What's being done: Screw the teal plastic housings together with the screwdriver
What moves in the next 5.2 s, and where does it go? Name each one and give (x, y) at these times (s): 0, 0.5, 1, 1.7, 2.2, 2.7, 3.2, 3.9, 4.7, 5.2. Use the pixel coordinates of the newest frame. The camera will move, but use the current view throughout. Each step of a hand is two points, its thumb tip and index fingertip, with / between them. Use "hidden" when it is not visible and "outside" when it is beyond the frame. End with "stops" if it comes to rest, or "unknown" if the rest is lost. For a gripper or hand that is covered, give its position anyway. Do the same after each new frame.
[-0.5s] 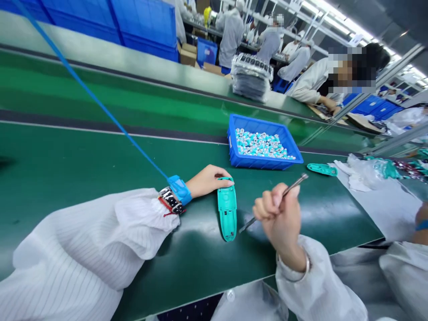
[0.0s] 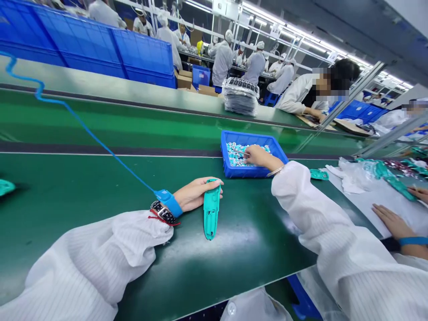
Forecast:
metal screwdriver: (259, 206) (251, 205) (260, 220) (265, 228) (279, 209) (292, 193) (256, 190) (243, 186) (257, 180) (251, 187)
teal plastic housing: (211, 209) (206, 241) (212, 247) (218, 255) (278, 212) (321, 181) stops
teal plastic housing: hidden (4, 207) (4, 207) (4, 207) (4, 207) (112, 223) (220, 220) (217, 219) stops
small white and teal plastic part: hidden (240, 219) (245, 233) (248, 241) hidden hidden hidden hidden hidden hidden
left hand: (225, 183)/(223, 185) (236, 248)/(237, 240) (246, 261)/(243, 251) (251, 273)/(245, 265) (168, 198)/(162, 180) (157, 199)/(152, 192) (228, 193)/(222, 195) (233, 195)/(226, 198) (228, 191)/(224, 194) (229, 191)/(224, 195)
right hand: (240, 153)/(244, 155) (239, 224)/(240, 218) (243, 244)/(257, 237) (248, 256)/(253, 245) unknown

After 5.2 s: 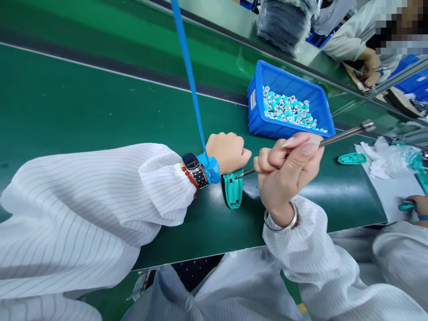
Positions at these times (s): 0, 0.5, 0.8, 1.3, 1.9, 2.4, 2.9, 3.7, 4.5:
metal screwdriver: (304, 150) (318, 161) (307, 178) (302, 184) (286, 176) (299, 179) (291, 173) (340, 158) hidden
left hand: (244, 149)/(235, 152) (245, 148)/(237, 154) (245, 147)/(239, 152) (243, 148)/(235, 151) (245, 148)/(239, 151) (243, 148)/(237, 150) (239, 145)/(232, 146) (247, 154)/(243, 148) (252, 152)/(248, 145)
right hand: (312, 136)/(291, 152) (339, 147)/(312, 160) (319, 170)/(293, 183) (303, 182)/(279, 191) (291, 171)/(272, 182) (301, 170)/(281, 184) (293, 162)/(277, 177) (350, 139)/(327, 142) unknown

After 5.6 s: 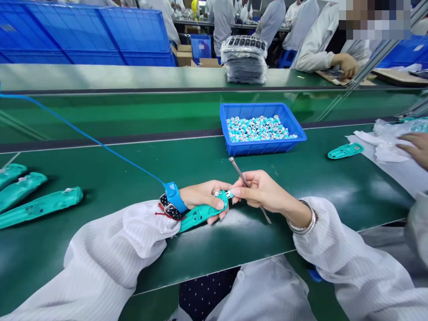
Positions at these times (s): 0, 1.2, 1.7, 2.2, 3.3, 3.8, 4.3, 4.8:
metal screwdriver: (250, 189) (247, 186) (275, 194) hidden (243, 157) (240, 153) (247, 163) (250, 159)
teal plastic housing: (203, 213) (203, 204) (237, 191) (328, 147) stops
teal plastic housing: (40, 207) (40, 207) (40, 207) (58, 204) (214, 191) (217, 194) stops
left hand: (226, 207)/(232, 203) (233, 198)/(244, 173) (213, 195)/(218, 172) (104, 201)/(109, 182) (231, 168)/(229, 170) (235, 170)/(231, 172) stops
right hand: (231, 191)/(235, 193) (231, 183)/(242, 188) (262, 176)/(267, 183) unknown

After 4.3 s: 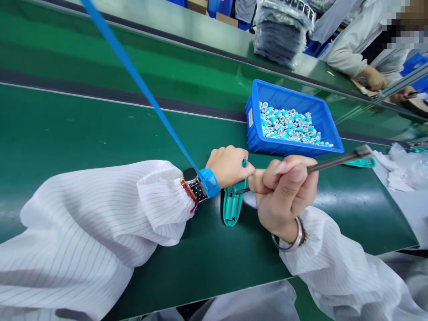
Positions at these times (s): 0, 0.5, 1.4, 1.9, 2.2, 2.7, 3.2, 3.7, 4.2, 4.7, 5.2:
metal screwdriver: (304, 170) (299, 164) (298, 173) (293, 179) (299, 177) (304, 175) (285, 194) (277, 194) (271, 189) (269, 188) (268, 180)
left hand: (249, 166)/(242, 168) (250, 165)/(243, 167) (248, 162)/(240, 165) (249, 163)/(243, 163) (251, 164)/(243, 165) (248, 162)/(243, 163) (248, 162)/(243, 163) (247, 162)/(244, 160) (245, 159)/(241, 159) (245, 160)/(241, 159) (242, 160)/(237, 160)
right hand: (299, 166)/(281, 175) (308, 153)/(289, 163) (309, 158)/(289, 167) (283, 171)/(265, 181) (285, 170)/(270, 180) (309, 164)/(293, 176) (286, 187)/(268, 200) (276, 190)/(258, 200) (265, 185)/(250, 195) (271, 174)/(257, 185) (269, 165)/(256, 165)

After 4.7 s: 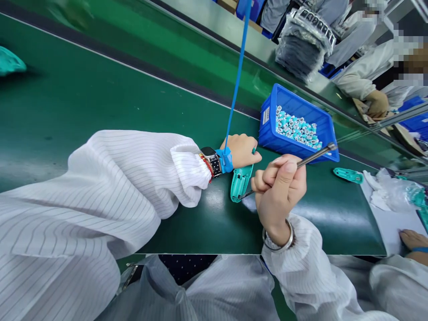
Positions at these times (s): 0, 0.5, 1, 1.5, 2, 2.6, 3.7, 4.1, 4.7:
metal screwdriver: (289, 170) (288, 164) (297, 143) (302, 128) (277, 173) (291, 174) (300, 202) (327, 195) (338, 161)
teal plastic housing: (241, 178) (239, 179) (250, 172) (247, 168) (235, 176) (248, 176) (280, 182) (337, 172) (337, 172)
teal plastic housing: (10, 62) (10, 62) (10, 62) (10, 62) (10, 62) (10, 62) (10, 62) (55, 97) (252, 177)
small white and teal plastic part: hidden hidden hidden (287, 133) (259, 174) (269, 170) hidden hidden hidden
left hand: (258, 153)/(251, 153) (255, 153)/(248, 153) (259, 154)/(255, 149) (264, 149)/(253, 153) (258, 179)/(244, 188) (268, 178)/(248, 185) (164, 112)/(160, 100) (118, 109)/(115, 93) (260, 157)/(253, 159)
right hand: (292, 160)/(279, 167) (292, 153)/(280, 151) (279, 111)/(279, 114) (284, 136)/(289, 139) (262, 176)/(257, 176) (278, 166)/(271, 172) (296, 183)/(296, 187) (337, 183)/(342, 179) (351, 146)/(316, 172)

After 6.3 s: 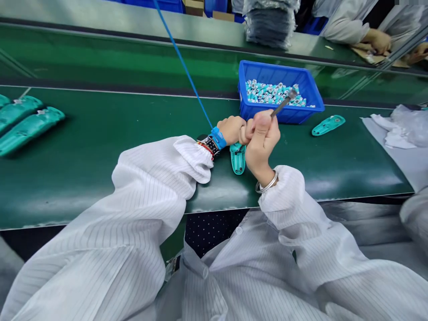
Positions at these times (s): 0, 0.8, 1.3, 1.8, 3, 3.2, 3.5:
metal screwdriver: hidden (269, 118) (276, 117) (271, 116) (268, 142) (267, 143) (264, 140)
left hand: (248, 132)/(244, 133) (245, 134)/(237, 139) (245, 133)/(241, 137) (246, 133)/(241, 137) (243, 132)/(241, 134) stops

